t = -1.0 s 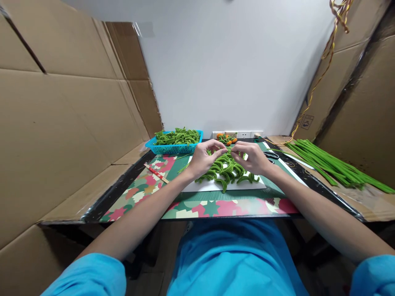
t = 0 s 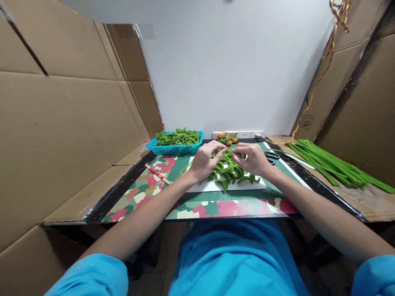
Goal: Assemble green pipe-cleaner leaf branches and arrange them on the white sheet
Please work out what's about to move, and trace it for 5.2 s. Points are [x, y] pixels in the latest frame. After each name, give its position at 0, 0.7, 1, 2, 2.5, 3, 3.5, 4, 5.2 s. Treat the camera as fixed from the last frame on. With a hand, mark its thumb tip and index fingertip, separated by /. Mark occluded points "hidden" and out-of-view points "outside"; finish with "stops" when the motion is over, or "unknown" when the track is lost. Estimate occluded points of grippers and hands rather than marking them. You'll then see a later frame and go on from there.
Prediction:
left hand: [226, 150]/[226, 151] [224, 153]/[227, 156] [222, 156]/[227, 157] [232, 153]/[227, 157] [231, 152]/[226, 155] [230, 150]/[225, 152] stops

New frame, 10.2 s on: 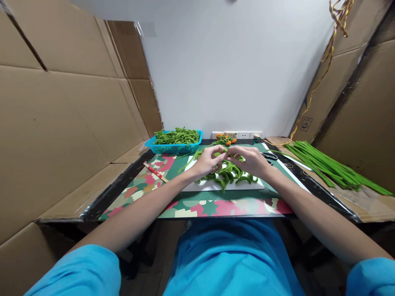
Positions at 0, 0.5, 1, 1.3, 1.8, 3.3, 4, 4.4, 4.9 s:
right hand: [226, 159]/[225, 156] [228, 154]/[219, 147] [229, 149]/[226, 150] [230, 146]/[228, 147] [225, 152]/[223, 152] [225, 150]/[231, 159] [229, 154]/[227, 154] [227, 150]/[228, 155] [225, 154]/[224, 155]

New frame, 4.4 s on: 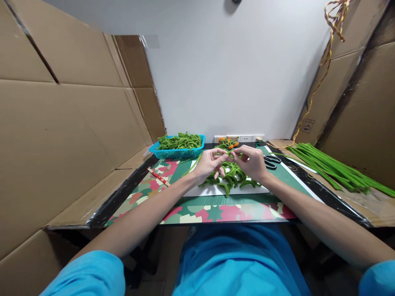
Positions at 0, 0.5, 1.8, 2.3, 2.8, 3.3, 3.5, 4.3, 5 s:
right hand: [231, 153]/[232, 157] [229, 157]/[229, 158] [234, 161]/[231, 162] [232, 150]/[234, 160] [233, 159]/[231, 158] [231, 157]/[237, 163] [230, 156]/[234, 161] [231, 155]/[235, 160] [231, 152]/[239, 161]

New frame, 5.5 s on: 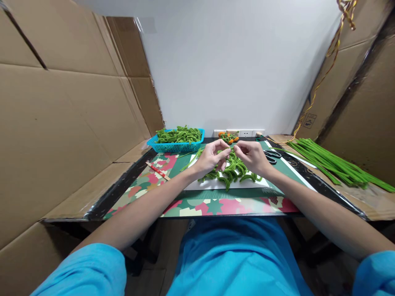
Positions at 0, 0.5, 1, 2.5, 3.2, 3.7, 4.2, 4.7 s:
green pipe-cleaner leaf: [232, 150] [232, 150] [232, 153] [233, 155] [232, 155] [233, 156] [246, 172] [247, 177]
left hand: [236, 150]/[228, 151] [236, 149]/[230, 151] [237, 152]/[231, 155] [237, 155]/[231, 164] [233, 156]/[222, 167] [232, 157]/[224, 165] [228, 155]/[225, 163] [227, 154]/[223, 161]
right hand: [233, 147]/[242, 157] [233, 148]/[239, 157] [233, 149]/[239, 160] [234, 149]/[237, 157] [233, 152]/[237, 160] [234, 155]/[229, 156] [247, 171]/[247, 174] [251, 183]/[257, 182]

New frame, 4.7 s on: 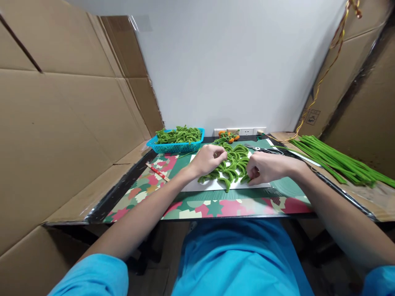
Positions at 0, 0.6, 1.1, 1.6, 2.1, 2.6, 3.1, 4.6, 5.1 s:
short green pipe-cleaner piece: [188, 165] [188, 165] [188, 165] [188, 165] [188, 165] [187, 165] [210, 135] [238, 157] [237, 156]
left hand: [227, 154]/[224, 161] [200, 132]/[201, 139] [193, 134]/[194, 140] [191, 147]/[189, 152] [174, 140]/[176, 140] [193, 164]/[186, 163] [211, 147]/[205, 150] [237, 158]/[237, 159] [239, 162]/[241, 164]
right hand: [253, 183]/[259, 183] [252, 184]/[251, 183] [252, 183]/[251, 186] [248, 184]/[250, 180] [250, 144]/[261, 153] [278, 136]/[279, 140] [254, 140]/[252, 135] [237, 147]/[228, 149] [235, 148]/[227, 151]

